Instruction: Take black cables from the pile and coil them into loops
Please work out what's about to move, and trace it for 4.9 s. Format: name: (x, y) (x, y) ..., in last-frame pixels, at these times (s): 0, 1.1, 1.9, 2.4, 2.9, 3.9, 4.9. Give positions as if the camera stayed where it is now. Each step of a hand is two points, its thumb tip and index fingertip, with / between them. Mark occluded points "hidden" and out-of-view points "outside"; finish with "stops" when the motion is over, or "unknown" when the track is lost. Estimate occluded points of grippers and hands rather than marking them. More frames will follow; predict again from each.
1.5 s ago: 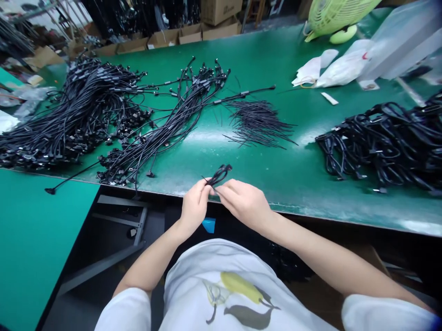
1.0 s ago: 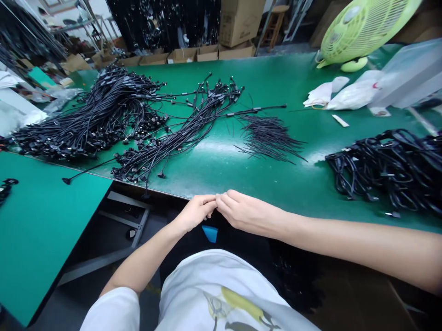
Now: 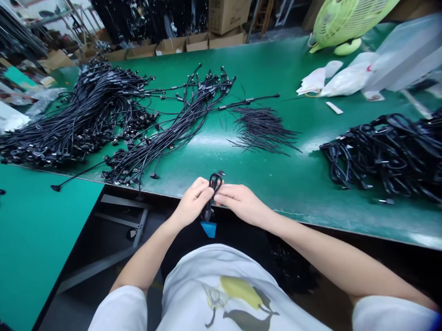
black cable: hidden hidden hidden hidden hidden (148, 82) (134, 59)
left hand: (212, 188)/(223, 189) (216, 186)/(212, 180) (216, 198)/(220, 197) (143, 186)/(137, 174) (129, 168)/(134, 166) (127, 162)/(127, 154) (120, 191)/(125, 199)
right hand: (213, 197)/(218, 206) (220, 201)/(222, 185) unknown

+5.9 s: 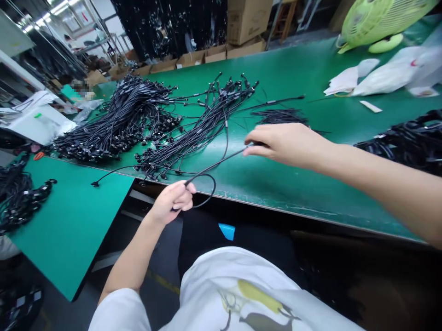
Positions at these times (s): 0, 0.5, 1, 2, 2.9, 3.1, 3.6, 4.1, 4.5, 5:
black cable: (211, 168) (217, 177) (228, 176) (231, 176) (247, 196) (250, 191) (247, 197) (246, 209) (232, 179) (241, 175)
black twist tie: hidden hidden hidden hidden hidden hidden hidden hidden (278, 133) (263, 160)
left hand: (186, 185)/(194, 191) (220, 188)/(227, 189) (219, 171)/(231, 187) (235, 188)/(232, 190) (245, 190)/(253, 207) (250, 193)/(253, 202) (249, 197)/(248, 206) (248, 211)/(251, 218) (233, 178)/(233, 193) (241, 175)/(245, 179)
right hand: (243, 151)/(246, 146) (230, 199)/(231, 207) (241, 158)/(237, 174) (238, 166)/(238, 169) (248, 154)/(247, 160) (252, 155)/(252, 155) (249, 202)/(254, 205) (257, 212)/(256, 214) (285, 137)/(276, 139) (270, 158)/(265, 160)

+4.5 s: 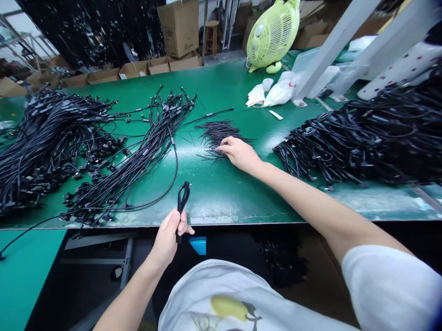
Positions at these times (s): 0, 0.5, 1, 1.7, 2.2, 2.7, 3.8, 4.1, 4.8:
black cable: (181, 210) (188, 204) (195, 199) (177, 213) (176, 230) (186, 221) (198, 218) (197, 209) (326, 119)
black twist tie: (217, 149) (208, 180) hidden hidden hidden (187, 220) hidden hidden hidden
left hand: (180, 210)/(185, 224) (186, 207)/(193, 206) (187, 213)/(193, 205) (175, 208)/(181, 211) (165, 209)/(188, 216) (193, 228)/(185, 209) (199, 210)/(204, 211) (195, 209)/(202, 213) (152, 216)/(147, 200)
right hand: (223, 152)/(217, 154) (213, 177)/(210, 179) (192, 223)/(186, 218) (183, 212)/(187, 218) (185, 224)/(193, 232) (188, 219)/(201, 227) (185, 193)/(189, 193) (191, 187)/(189, 181) (327, 132)/(328, 116)

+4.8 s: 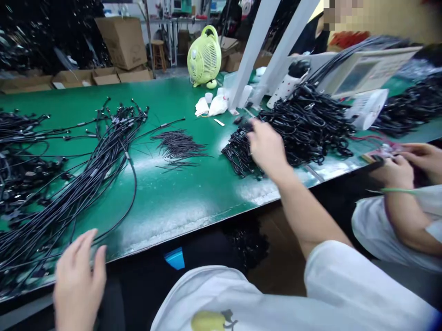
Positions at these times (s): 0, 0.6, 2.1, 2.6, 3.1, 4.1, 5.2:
black cable: (135, 187) (128, 202) outside (0, 217) (120, 244) (78, 228) (143, 244)
left hand: (106, 249)/(97, 231) (84, 267)/(95, 258) outside outside (91, 292)/(110, 280) outside (137, 252)/(149, 256)
right hand: (248, 135)/(247, 123) (156, 211)/(139, 196) outside/(6, 178) unknown

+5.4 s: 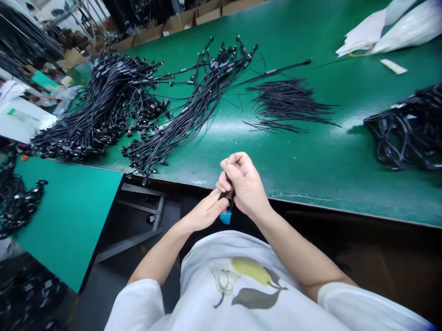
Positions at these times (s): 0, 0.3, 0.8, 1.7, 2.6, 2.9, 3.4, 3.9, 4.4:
black cable: (229, 193) (230, 198) (225, 182) (252, 195) (233, 170) (234, 164) (235, 174) (213, 171) (237, 169)
black twist tie: hidden hidden hidden hidden (237, 173) (232, 173) (223, 172) (213, 172) (234, 170)
left hand: (229, 196)/(233, 200) (231, 192)/(238, 208) (228, 187)/(228, 197) (243, 195)/(241, 204) (233, 167)/(238, 163) (227, 175)/(231, 165) (228, 185)/(229, 172) (195, 163)/(219, 167) (223, 186)/(236, 189)
right hand: (223, 165)/(231, 166) (220, 159)/(222, 163) (229, 164)/(221, 166) (251, 198)/(251, 197) (245, 171)/(242, 174) (235, 182)/(229, 181) (231, 190)/(237, 187) (217, 172)/(224, 183) (239, 178)/(235, 184)

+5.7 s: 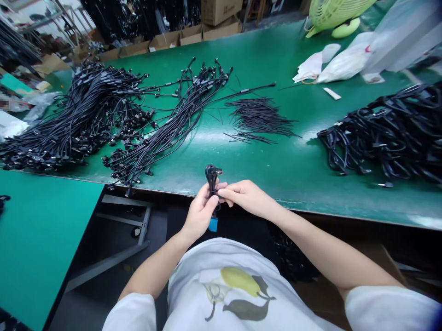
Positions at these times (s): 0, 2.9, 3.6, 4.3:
black cable: hidden (199, 189) (179, 163) (181, 156)
left hand: (217, 194)/(217, 179) (185, 178)/(196, 170) (143, 176)/(160, 178) (163, 176)/(174, 169)
right hand: (219, 188)/(232, 202) (231, 190)/(240, 198) (262, 156)/(254, 156) (238, 193)/(241, 197)

